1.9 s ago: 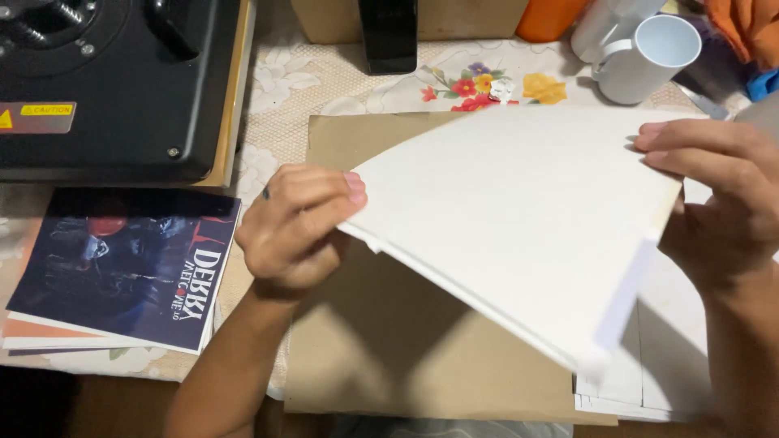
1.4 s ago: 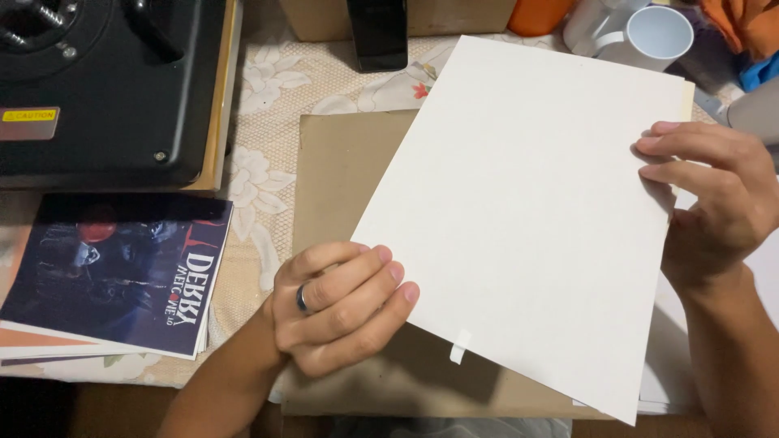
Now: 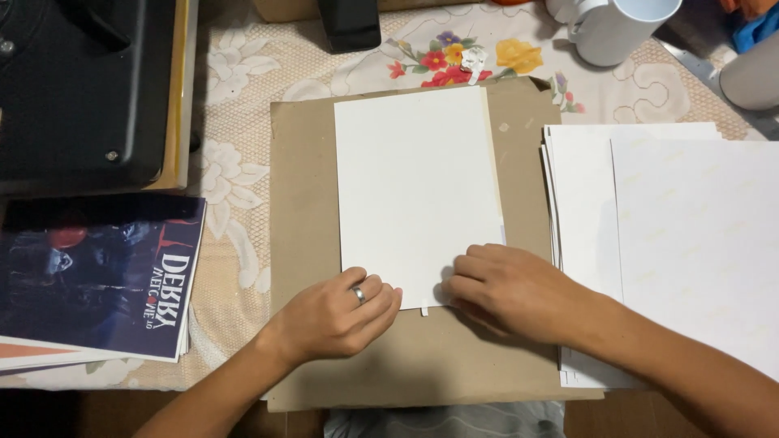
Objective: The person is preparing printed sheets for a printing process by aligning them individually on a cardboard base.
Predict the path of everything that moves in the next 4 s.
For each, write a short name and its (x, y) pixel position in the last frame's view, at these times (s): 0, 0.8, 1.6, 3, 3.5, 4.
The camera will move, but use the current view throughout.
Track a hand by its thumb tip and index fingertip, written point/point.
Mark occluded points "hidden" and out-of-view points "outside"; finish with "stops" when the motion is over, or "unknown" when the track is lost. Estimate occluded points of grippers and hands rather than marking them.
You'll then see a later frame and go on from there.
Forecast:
thin bundle of white printed sheets: (417, 198) (420, 219) stops
crumpled wad of white tape: (473, 61) (469, 64) hidden outside outside hidden
small white tape strip: (425, 309) (422, 329) stops
left hand: (389, 298)/(394, 293) (385, 292)/(391, 274) (378, 227)/(377, 222) stops
right hand: (447, 301)/(458, 299) (486, 73)/(463, 51) (470, 56)/(466, 63) unknown

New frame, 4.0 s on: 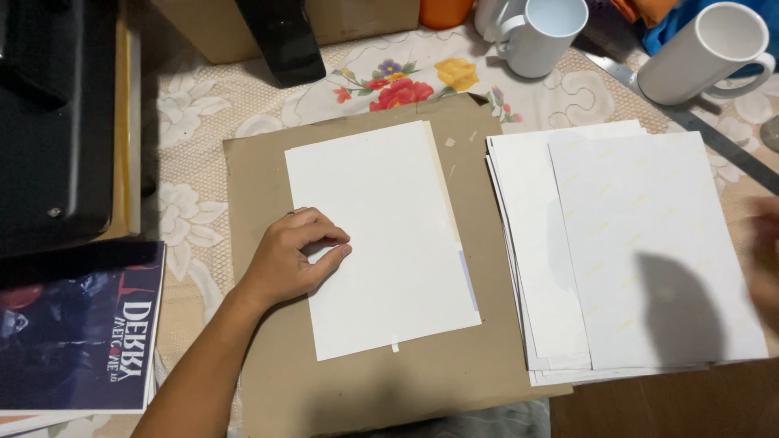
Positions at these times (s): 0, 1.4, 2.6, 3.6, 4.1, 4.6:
thin bundle of white printed sheets: (382, 237) (320, 194) (336, 241) stops
small white tape strip: (396, 347) (401, 299) (439, 223) stops
left hand: (347, 248)/(346, 243) (235, 158)/(212, 143) (395, 271)/(389, 183) (435, 262)/(436, 198) stops

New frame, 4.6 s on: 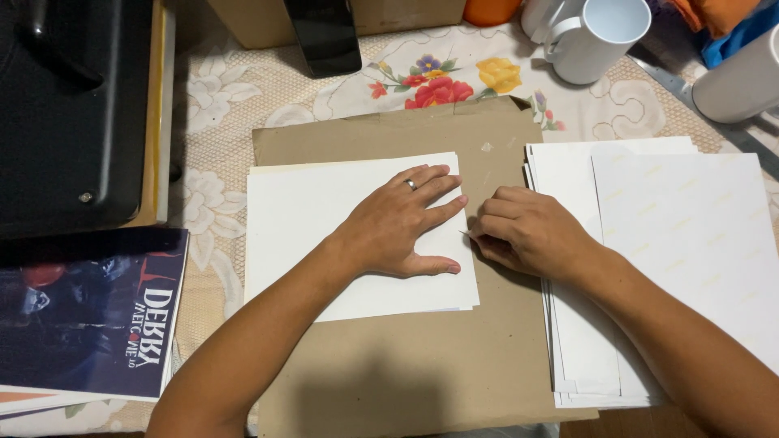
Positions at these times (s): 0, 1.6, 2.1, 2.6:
left hand: (460, 271)/(465, 203) (427, 303)/(445, 200) (354, 245)/(350, 162) (349, 216)/(333, 168)

